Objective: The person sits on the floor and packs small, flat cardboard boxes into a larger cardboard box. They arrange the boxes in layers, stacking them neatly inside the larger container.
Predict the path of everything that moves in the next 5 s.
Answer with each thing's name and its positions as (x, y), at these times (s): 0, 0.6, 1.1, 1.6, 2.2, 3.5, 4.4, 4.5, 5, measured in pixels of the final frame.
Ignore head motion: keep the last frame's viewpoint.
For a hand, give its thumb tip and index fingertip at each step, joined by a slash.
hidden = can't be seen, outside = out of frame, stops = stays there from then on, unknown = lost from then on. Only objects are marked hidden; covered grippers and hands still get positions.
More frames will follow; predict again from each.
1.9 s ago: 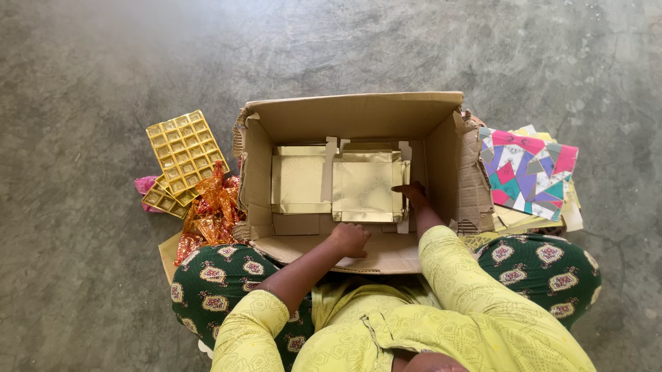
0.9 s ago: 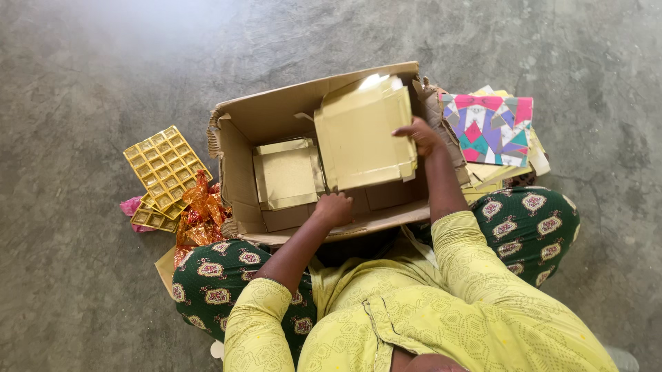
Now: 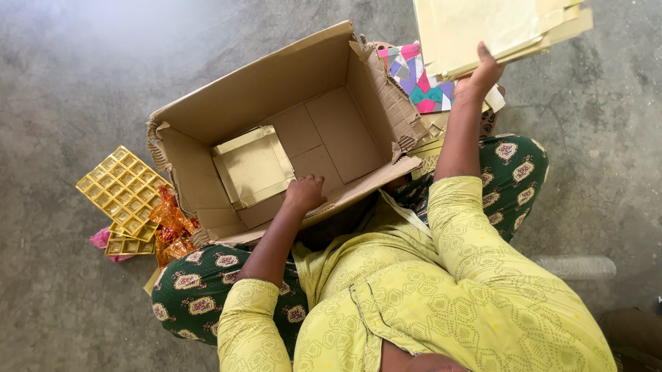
stack of flat gold boxes: (494, 26) (447, 77) (447, 77) (447, 77) (447, 77) hidden hidden hidden hidden
flat gold cardboard box: (253, 166) (253, 166) (253, 166) (256, 161) (256, 162) (472, 43) (439, 83) stops
left hand: (327, 202)/(319, 181) (323, 197)/(313, 179) (285, 190)/(281, 180) (293, 180)/(280, 167) (303, 184)/(290, 171) (316, 200)/(310, 187) stops
right hand: (481, 47)/(499, 48) (466, 86)/(496, 71) (300, 139)/(300, 122) (277, 158)/(287, 156) (268, 159)/(271, 158) (500, 45)/(507, 33) (315, 141)/(320, 140) (307, 154)/(316, 151) (321, 167)/(319, 160)

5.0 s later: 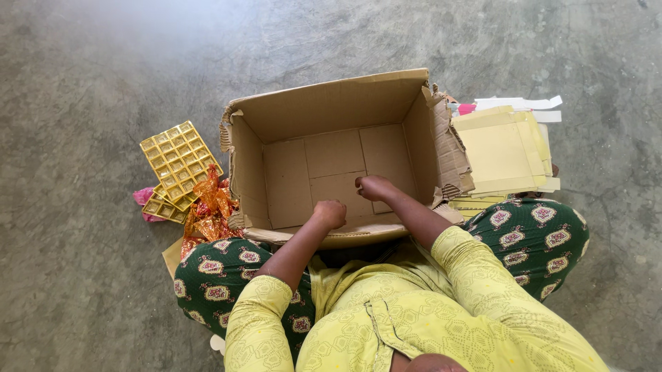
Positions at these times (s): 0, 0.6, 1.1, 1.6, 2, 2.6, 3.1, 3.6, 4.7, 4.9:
right hand: (360, 194)/(359, 186) (358, 203)/(359, 193) (357, 203)/(358, 193) (357, 203)/(359, 193) (357, 203)/(359, 193) (357, 202)/(358, 191) (357, 203)/(359, 192) (357, 203)/(359, 192) (358, 226)/(365, 223) (358, 223)/(366, 220)

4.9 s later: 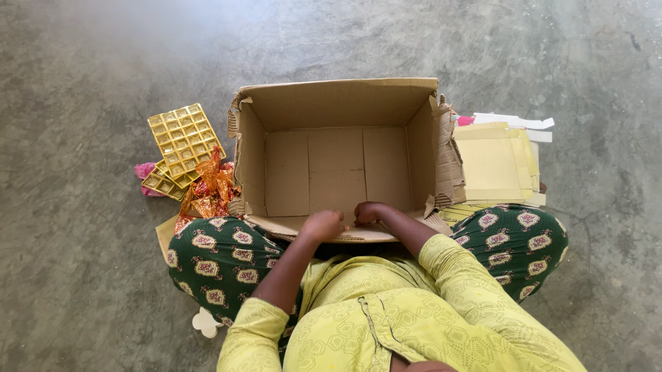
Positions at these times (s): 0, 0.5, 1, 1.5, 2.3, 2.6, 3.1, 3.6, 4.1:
left hand: (347, 230)/(338, 224) (350, 239)/(340, 231) (355, 246)/(342, 243) (360, 279)/(350, 255) (359, 245)/(361, 245) (357, 242)/(363, 239) (364, 241)/(369, 238) (376, 239)/(373, 219) (360, 229)/(360, 216)
right hand: (352, 227)/(360, 224) (352, 231)/(358, 224) (352, 232)/(356, 225) (349, 235)/(350, 226) (368, 212)/(372, 202) (387, 237)/(390, 229) (406, 242)/(406, 237) (489, 134)/(492, 127) (476, 168)/(474, 136)

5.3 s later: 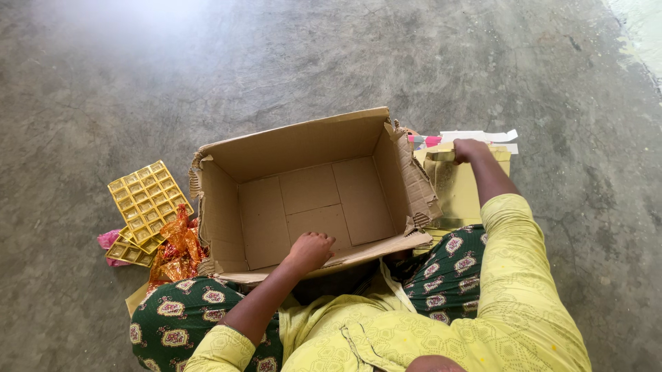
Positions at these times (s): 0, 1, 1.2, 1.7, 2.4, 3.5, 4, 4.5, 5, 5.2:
flat gold cardboard box: (460, 184) (329, 183) (322, 177) (323, 177) (317, 186) (267, 185) (282, 201) (282, 204) (274, 204) (276, 204)
flat gold cardboard box: (462, 186) (333, 181) (327, 175) (327, 176) (327, 185) (360, 168) (342, 189) (335, 191) stops
left hand: (333, 255)/(330, 242) (288, 189)/(289, 186) (288, 196)/(284, 186) (300, 197)/(258, 175) (280, 191)/(274, 183) (244, 181)/(241, 179) (258, 200)/(244, 193) (297, 246)/(310, 214) (299, 237)/(298, 212) (295, 231)/(299, 210)
right hand: (455, 163)/(455, 156) (343, 219)/(331, 217) (343, 221)/(330, 217) (359, 175)/(362, 170) (378, 154)/(367, 160) (383, 135)/(382, 139) (369, 158)/(378, 152) (354, 229)/(337, 203) (349, 214)/(347, 200) (353, 216)/(347, 203)

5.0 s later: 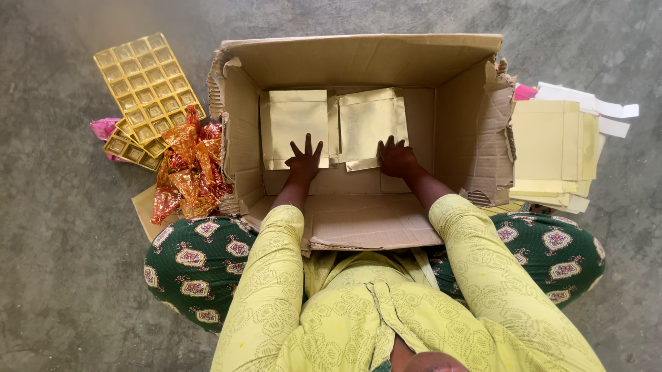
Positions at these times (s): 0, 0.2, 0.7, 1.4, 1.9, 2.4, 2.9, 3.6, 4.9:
flat gold cardboard box: (297, 129) (299, 130) (301, 126) (301, 128) (304, 128) (297, 133) (292, 154) stops
flat gold cardboard box: (372, 128) (373, 126) (382, 123) (382, 127) (384, 128) (384, 157) (424, 302) stops
flat gold cardboard box: (546, 148) (546, 148) (546, 148) (546, 148) (546, 148) (546, 148) (546, 148) (546, 148) (529, 139)
left hand: (318, 171)/(321, 141) (314, 163)/(323, 140) (310, 161)/(323, 139) (317, 161)/(325, 148) (309, 161)/(326, 150) (315, 156)/(321, 149) (342, 166)/(347, 146) (337, 179)/(334, 159) (337, 184)/(333, 161)
right hand: (381, 159)/(382, 141) (385, 162)/(382, 145) (388, 164)/(381, 144) (387, 162)/(379, 144) (380, 163)/(370, 146) (379, 159)/(370, 145) (361, 158)/(361, 145) (566, 91)/(591, 81) (476, 140)/(477, 131)

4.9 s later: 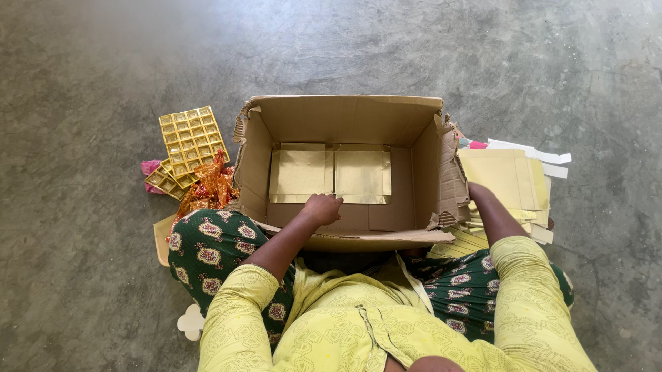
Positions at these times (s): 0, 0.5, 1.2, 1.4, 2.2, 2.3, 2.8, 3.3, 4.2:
flat gold cardboard box: (496, 183) (523, 122) (401, 142) (365, 168) (351, 169) (352, 179) (364, 181) (392, 177) (387, 172)
left hand: (340, 220)/(337, 202) (339, 215)/(338, 196) (319, 157)/(336, 169) (313, 154)/(320, 162) (331, 174)/(339, 171) (333, 178)/(340, 177) (342, 174)/(339, 150) (344, 185)/(339, 164) (343, 191)/(340, 174)
right hand: (457, 191)/(458, 185) (538, 143)/(542, 140) (462, 148)/(456, 144) (416, 167)/(407, 164) (379, 186)/(376, 161) (377, 195)/(373, 166) (389, 182)/(384, 171) (417, 183)/(420, 174) (409, 180)/(421, 166)

